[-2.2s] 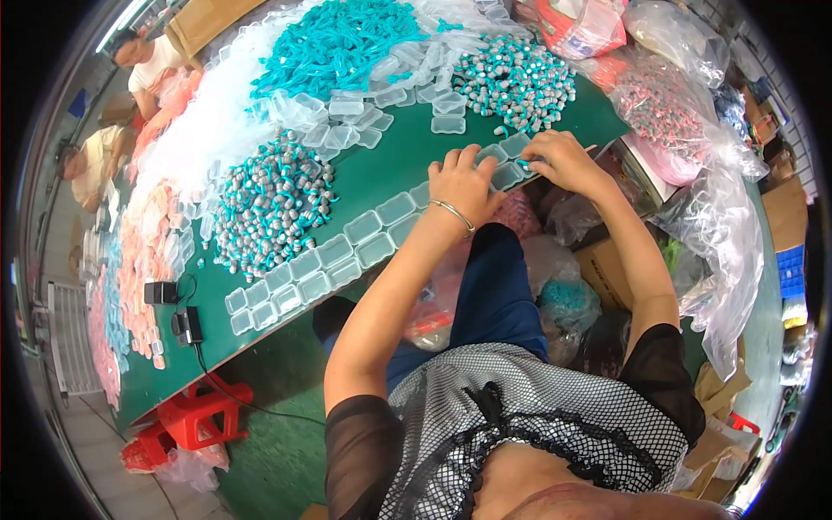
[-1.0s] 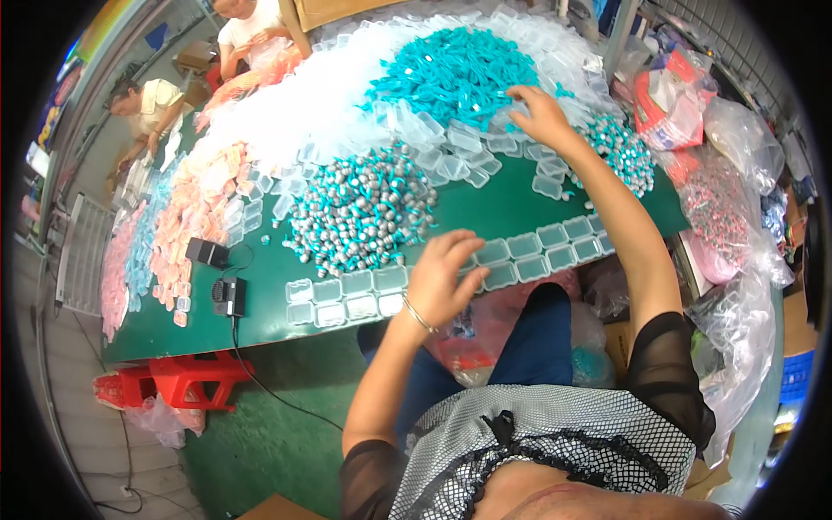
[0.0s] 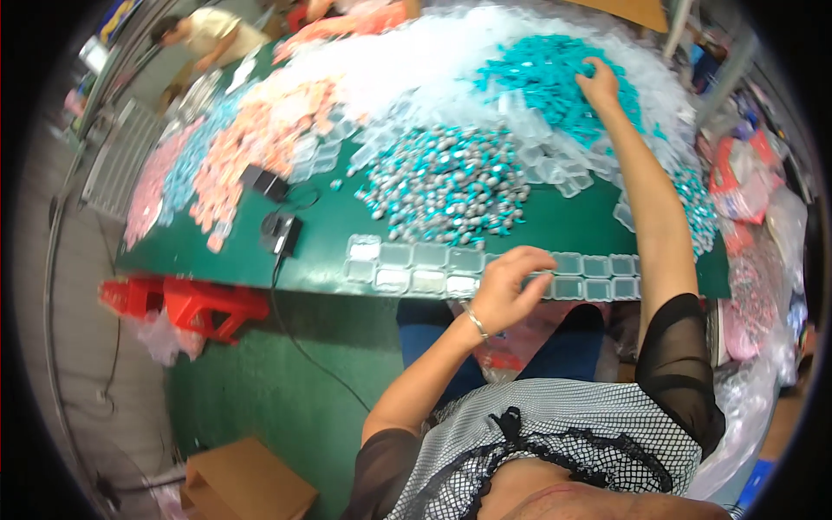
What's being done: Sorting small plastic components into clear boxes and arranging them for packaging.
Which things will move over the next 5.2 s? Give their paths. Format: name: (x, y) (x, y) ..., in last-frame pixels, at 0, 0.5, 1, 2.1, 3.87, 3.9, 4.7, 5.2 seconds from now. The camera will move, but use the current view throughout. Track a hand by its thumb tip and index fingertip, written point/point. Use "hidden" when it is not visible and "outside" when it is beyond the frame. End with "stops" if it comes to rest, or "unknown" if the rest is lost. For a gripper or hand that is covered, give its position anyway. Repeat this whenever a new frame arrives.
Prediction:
bunch of teal plastic clips: (588, 73) (578, 140) (586, 202) (617, 245) (618, 251) (618, 251) (608, 242) (608, 245)
left hand: (545, 277)/(551, 265) (552, 145)/(544, 138) (570, 176)/(590, 181) (627, 223)/(625, 220) (626, 232)/(622, 222) (627, 233)/(623, 222) (615, 224)/(610, 213) (616, 227)/(610, 218)
right hand: (577, 75)/(582, 59) (577, 136)/(578, 119) (585, 218)/(589, 174) (658, 284)/(662, 273) (646, 269)/(647, 259) (646, 270)/(647, 261) (645, 283)/(648, 276) (644, 283)/(645, 272)

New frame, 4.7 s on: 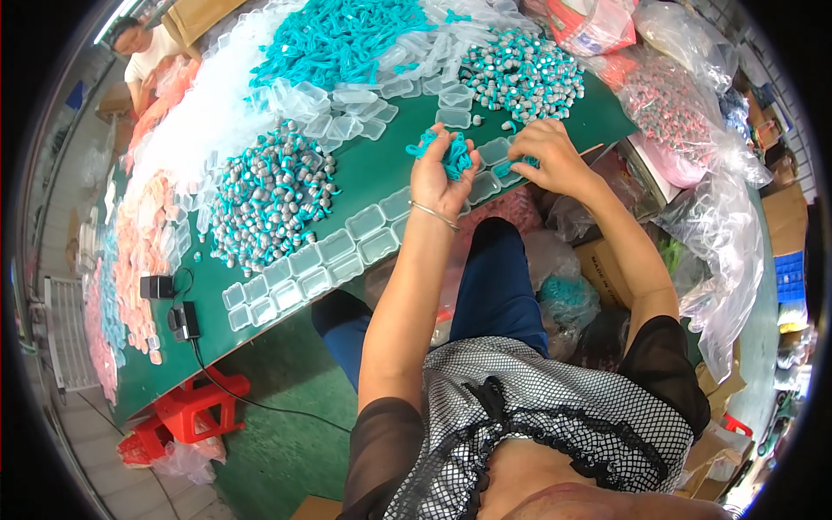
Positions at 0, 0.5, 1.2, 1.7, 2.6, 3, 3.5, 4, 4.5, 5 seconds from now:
bunch of teal plastic clips: (450, 153) (450, 157) (450, 157) (422, 163) (430, 169) (420, 172) (394, 182) (393, 186) (383, 193) (351, 209)
left hand: (443, 132)/(438, 124) (445, 135)/(440, 129) (441, 134)/(440, 126) (407, 136)/(406, 132) (413, 143)/(414, 136) (403, 153)/(406, 142) (382, 162)/(379, 149) (379, 167)/(382, 152) (369, 180)/(372, 158) (337, 192)/(338, 175)
right hand: (519, 170)/(518, 160) (518, 171)/(511, 159) (470, 161)/(457, 142) (493, 170)/(490, 158) (483, 157)/(482, 151) (444, 174)/(434, 153) (463, 205)/(457, 197) (440, 190)/(436, 180) (407, 193)/(401, 178) (431, 217)/(425, 214)

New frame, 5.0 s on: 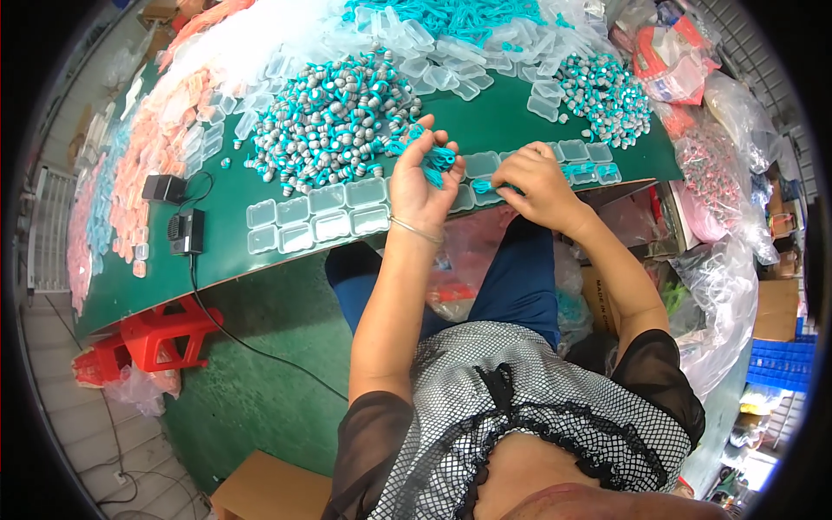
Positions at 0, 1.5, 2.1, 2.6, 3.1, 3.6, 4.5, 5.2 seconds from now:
bunch of teal plastic clips: (432, 156) (389, 170) (386, 171) (382, 176) (397, 216) (403, 212) (379, 202) (285, 214)
teal plastic clip: hidden hidden hidden (411, 139) (422, 199) (417, 206) (417, 198) hidden
left hand: (426, 133)/(426, 119) (380, 147)/(381, 130) (372, 147)/(380, 131) (363, 153)/(374, 126) (404, 230)/(394, 203) (405, 227)/(391, 211) (394, 207)/(383, 185) (294, 205)/(298, 183)
right hand: (505, 190)/(503, 185) (469, 196)/(464, 185) (455, 198)/(451, 187) (407, 164)/(404, 143) (432, 207)/(422, 192) (425, 208)/(419, 199) (431, 190)/(419, 187) (382, 209)/(377, 199)

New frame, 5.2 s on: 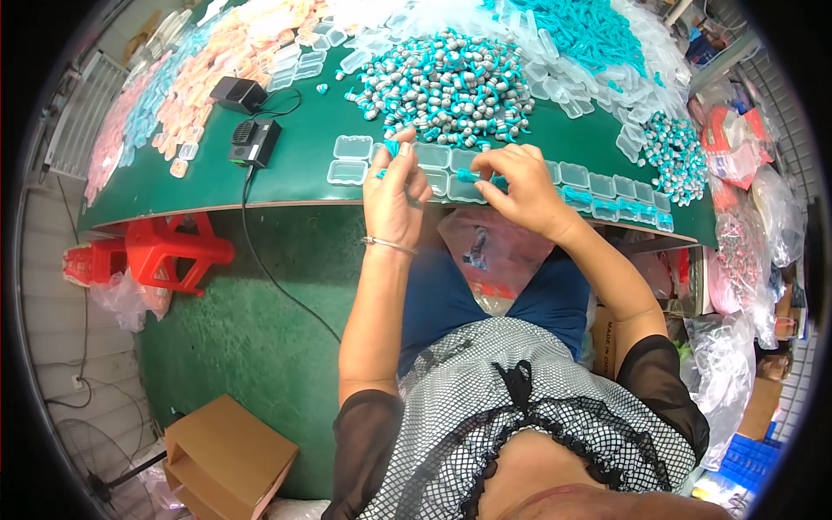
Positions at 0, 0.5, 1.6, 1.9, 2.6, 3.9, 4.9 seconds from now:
bunch of teal plastic clips: (389, 153) (412, 162) (376, 181) (381, 180) hidden hidden hidden
teal plastic clip: hidden (430, 148) (434, 175) (435, 174) hidden hidden (431, 181)
teal plastic clip: hidden hidden hidden hidden (401, 161) (385, 180) (402, 181)
left hand: (405, 148)/(411, 130) (425, 161)/(421, 143) (369, 172)/(373, 138) (386, 175)/(375, 138) (388, 168)/(384, 155) (378, 200)/(364, 164) (367, 199)/(347, 157)
right hand: (483, 183)/(482, 172) (475, 188)/(472, 179) (436, 179)/(435, 171) (441, 175)/(433, 168) (396, 175)/(389, 158) (392, 188)/(392, 175) (564, 43)/(564, 35)

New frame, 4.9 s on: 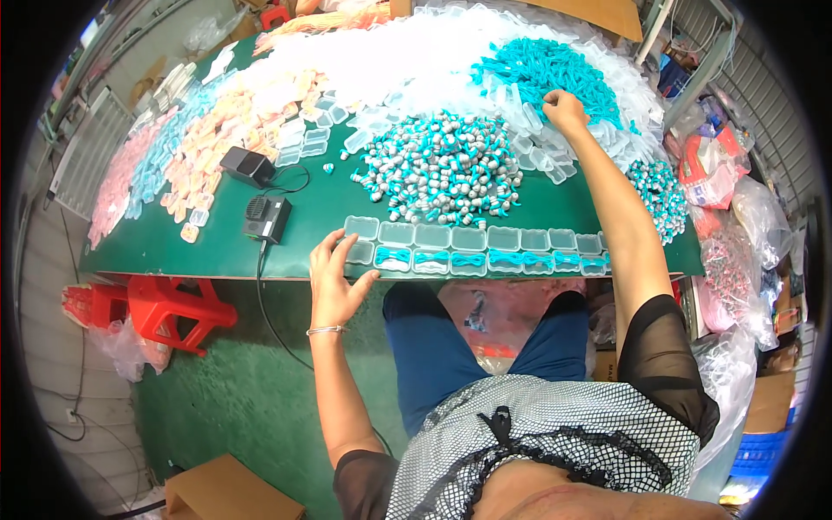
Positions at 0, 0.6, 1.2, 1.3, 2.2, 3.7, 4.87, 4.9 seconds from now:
teal plastic clip: (547, 104) (412, 166) (353, 248) (353, 249) (351, 249) (362, 254) stops
teal and grey earplug: hidden hidden hidden hidden hidden (420, 166) (359, 236) (357, 239)
teal and grey earplug: hidden hidden hidden hidden hidden (580, 224) (523, 226) (501, 231)
left hand: (375, 275)/(356, 236) (366, 266)/(346, 232) (368, 265)/(341, 225) (368, 265)/(345, 229) (366, 264)/(346, 233) (412, 177)/(409, 170) (353, 240)/(350, 229) (350, 244)/(348, 234)
right hand: (545, 108)/(545, 99) (430, 166)/(426, 156) (367, 239)/(367, 236) (367, 239)/(367, 237) (364, 238)/(360, 233) (578, 225)/(576, 221) (537, 227)/(537, 218) (507, 235)/(507, 225)

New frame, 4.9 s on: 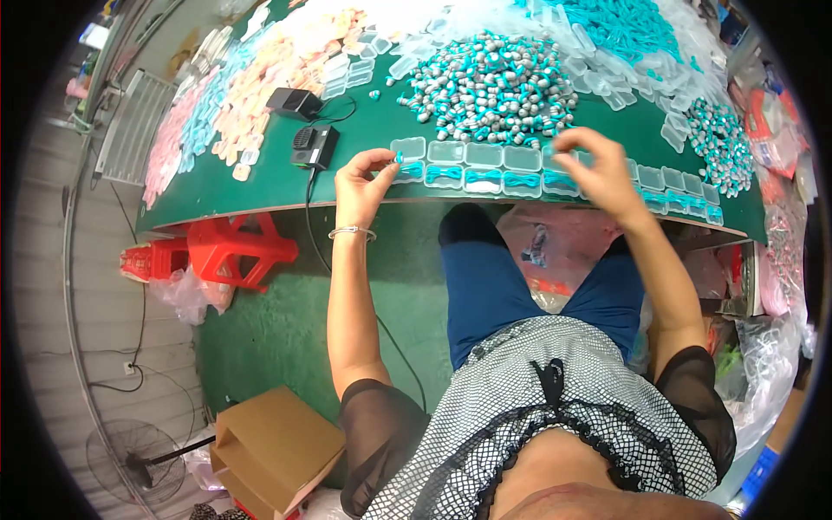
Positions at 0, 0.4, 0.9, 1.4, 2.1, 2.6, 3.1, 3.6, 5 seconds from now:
teal and grey earplug: (398, 159) (396, 170) (394, 175) (392, 174) (401, 172) (401, 172) (401, 172) (401, 172) hidden
teal and grey earplug: (550, 151) (411, 168) (408, 172) (409, 172) (415, 173) (415, 173) (415, 173) (415, 173) hidden
teal and grey earplug: hidden hidden hidden hidden hidden hidden hidden (558, 104) (442, 174)
teal and grey earplug: hidden hidden hidden hidden hidden hidden hidden (694, 143) (446, 177)
left hand: (396, 167)/(393, 157) (392, 177)/(391, 168) (393, 178)/(395, 168) (392, 179)/(393, 163) (390, 175)/(387, 153) (497, 139)/(501, 125) (519, 129)/(526, 122) (552, 117)/(556, 115) (435, 184)/(435, 177)
right hand: (559, 157)/(558, 146) (420, 169)/(418, 165) (417, 175)/(417, 172) (418, 176)/(419, 172) (442, 171)/(442, 164) (689, 148)/(688, 142) (696, 150)/(695, 140) (699, 151)/(698, 141) (455, 183)/(453, 180)

